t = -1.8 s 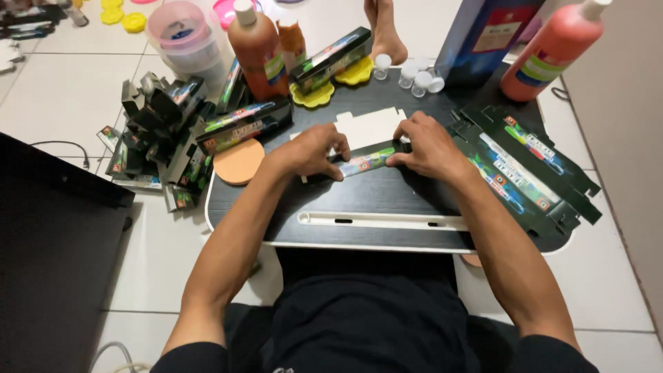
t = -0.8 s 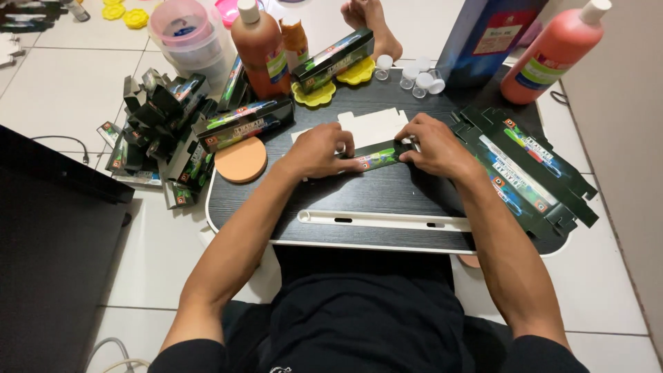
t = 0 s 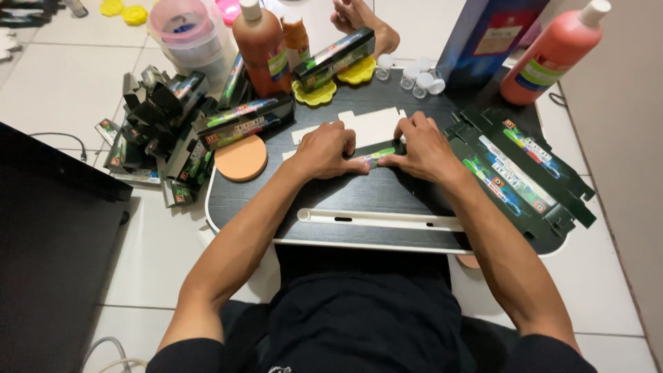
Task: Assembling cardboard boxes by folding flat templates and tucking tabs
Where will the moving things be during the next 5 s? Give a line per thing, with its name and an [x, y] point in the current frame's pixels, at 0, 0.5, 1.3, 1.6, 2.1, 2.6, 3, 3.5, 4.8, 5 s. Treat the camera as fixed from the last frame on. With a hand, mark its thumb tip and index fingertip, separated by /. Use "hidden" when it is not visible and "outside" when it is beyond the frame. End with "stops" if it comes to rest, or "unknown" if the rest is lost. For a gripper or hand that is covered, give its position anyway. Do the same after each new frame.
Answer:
dark green printed cardboard box template with white inside: [360, 140] [359, 141] [360, 142] [360, 142] [359, 139] [369, 111] [398, 94] [401, 111] [364, 143] [365, 140]
left hand: [371, 170]/[347, 156] [359, 177]/[346, 156] [336, 181]/[330, 156] [325, 181]/[331, 156] [346, 173]/[346, 154] [355, 152]/[353, 138] [386, 162]/[391, 153] [376, 143]/[375, 130] [353, 170]/[361, 163] [365, 182]/[363, 168]
right hand: [382, 163]/[398, 139] [387, 163]/[398, 138] [403, 160]/[399, 138] [407, 158]/[400, 138] [398, 163]/[397, 136] [411, 113]/[441, 90] [391, 139]/[426, 110] [419, 108]/[422, 126] [377, 184]/[377, 162] [378, 178]/[379, 166]

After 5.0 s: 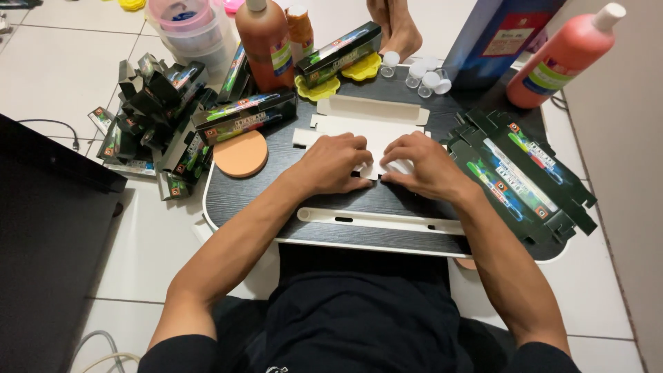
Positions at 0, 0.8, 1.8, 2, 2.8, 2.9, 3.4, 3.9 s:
left hand: [368, 181]/[366, 167] [372, 174]/[373, 162] [371, 182]/[366, 184] [369, 176]/[366, 171] [373, 176]/[365, 164] [373, 177]/[366, 164] [373, 174]/[372, 157] [367, 162]/[369, 151]
right hand: [382, 178]/[384, 166] [381, 176]/[384, 174] [381, 175]/[385, 172] [381, 175]/[384, 173] [379, 175]/[385, 172] [379, 174]/[382, 172] [386, 166]/[385, 163] [389, 158]/[384, 160]

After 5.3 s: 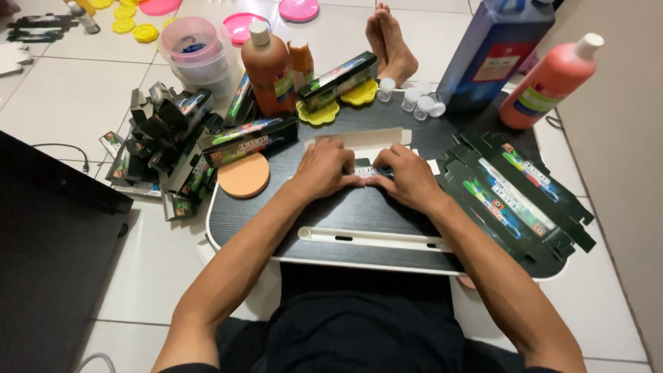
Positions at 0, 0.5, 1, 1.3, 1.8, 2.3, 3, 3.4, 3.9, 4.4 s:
left hand: [363, 184]/[348, 172] [351, 187]/[347, 176] [358, 187]/[350, 177] [368, 187]/[366, 186] [370, 201]/[370, 192] [350, 203]/[339, 197] [338, 204]/[324, 202] [364, 183]/[343, 177] [371, 189]/[352, 174] [351, 192]/[350, 171]
right hand: [368, 181]/[377, 166] [373, 184]/[381, 183] [385, 188]/[391, 177] [380, 187]/[385, 178] [379, 190]/[377, 182] [393, 184]/[397, 186] [400, 184]/[407, 187] [396, 180]/[406, 184] [373, 181]/[396, 167] [391, 181]/[395, 162]

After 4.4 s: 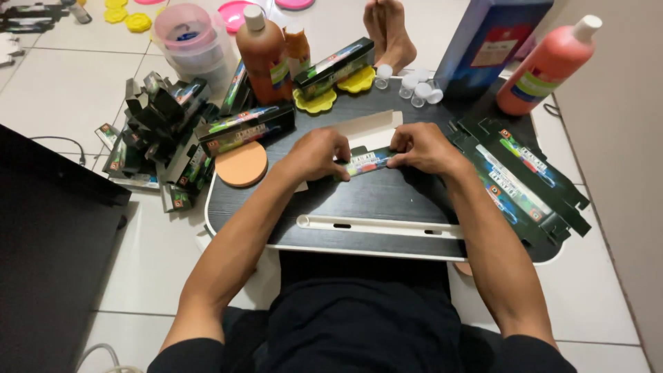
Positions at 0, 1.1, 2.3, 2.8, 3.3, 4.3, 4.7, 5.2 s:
dark green printed cardboard box template with white inside: [360, 148] [361, 145] [362, 136] [356, 136] [353, 132] [352, 139] [351, 146] [352, 149]
left hand: [348, 180]/[347, 159] [353, 178]/[349, 160] [358, 156]/[349, 118] [359, 150]/[346, 125] [354, 145]/[346, 114] [351, 154]/[341, 127] [354, 159]/[344, 131] [354, 159]/[343, 136]
right hand: [388, 169]/[393, 149] [397, 161]/[406, 151] [392, 138]/[402, 115] [374, 145]/[377, 125] [367, 147]/[371, 120] [358, 152]/[362, 125] [369, 156]/[376, 133] [377, 156]/[385, 137]

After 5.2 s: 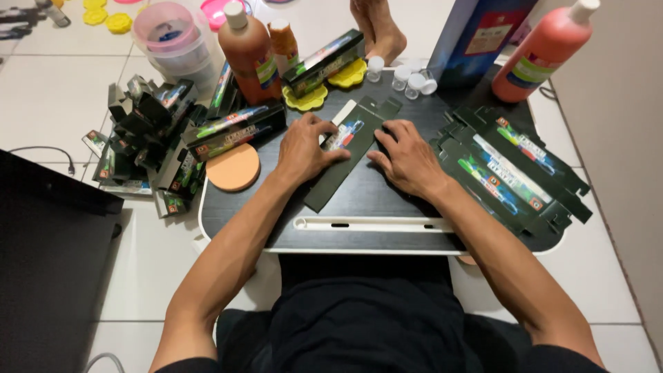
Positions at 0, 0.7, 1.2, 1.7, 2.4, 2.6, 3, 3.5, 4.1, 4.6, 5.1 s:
dark green printed cardboard box template with white inside: [345, 146] [344, 146] [343, 147] [342, 147] [345, 144] [343, 146] [342, 146] [343, 147] [344, 140] [356, 157] [374, 145]
left hand: [347, 157]/[334, 133] [345, 152]/[335, 133] [344, 152]/[336, 135] [342, 152]/[333, 135] [342, 154]/[335, 135] [341, 152]/[334, 135] [342, 153]/[335, 135] [343, 153]/[335, 136] [346, 146]/[336, 117] [363, 141]/[340, 99] [363, 176]/[359, 170]
right hand: [370, 153]/[378, 132] [362, 166]/[370, 147] [352, 181]/[356, 160] [348, 199]/[343, 180] [354, 181]/[348, 167] [360, 176]/[356, 158] [372, 162]/[370, 149] [378, 152]/[379, 133] [379, 151]/[379, 127] [364, 183]/[374, 121] [396, 147]/[389, 122]

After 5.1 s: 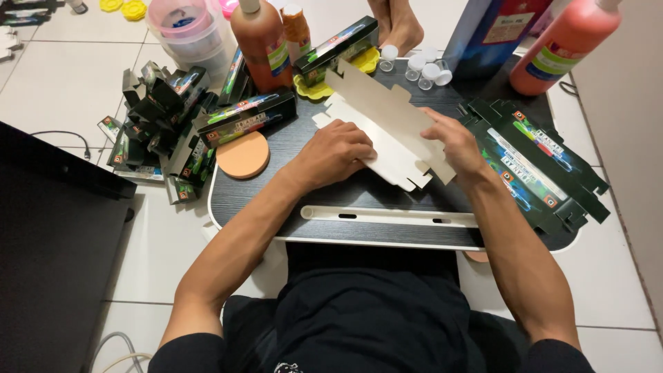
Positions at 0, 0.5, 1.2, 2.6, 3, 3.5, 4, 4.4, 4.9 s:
dark green printed cardboard box template with white inside: [385, 133] [370, 138] [370, 111] [374, 120] [377, 120] [380, 117] [365, 114] stops
left hand: [372, 165]/[369, 158] [389, 164]/[375, 139] [366, 117]/[357, 116] [332, 80]/[362, 88] [385, 98]/[340, 63] [381, 98]/[375, 116] [362, 102]/[370, 99] [365, 82]/[391, 97] [362, 86]/[359, 96]
right hand: [408, 135]/[401, 109] [389, 143]/[375, 119] [404, 131]/[391, 112] [385, 115]/[381, 111] [389, 117]/[386, 112] [377, 119]/[382, 115] [363, 139]/[375, 95] [356, 135]/[380, 92] [362, 141]/[367, 135]

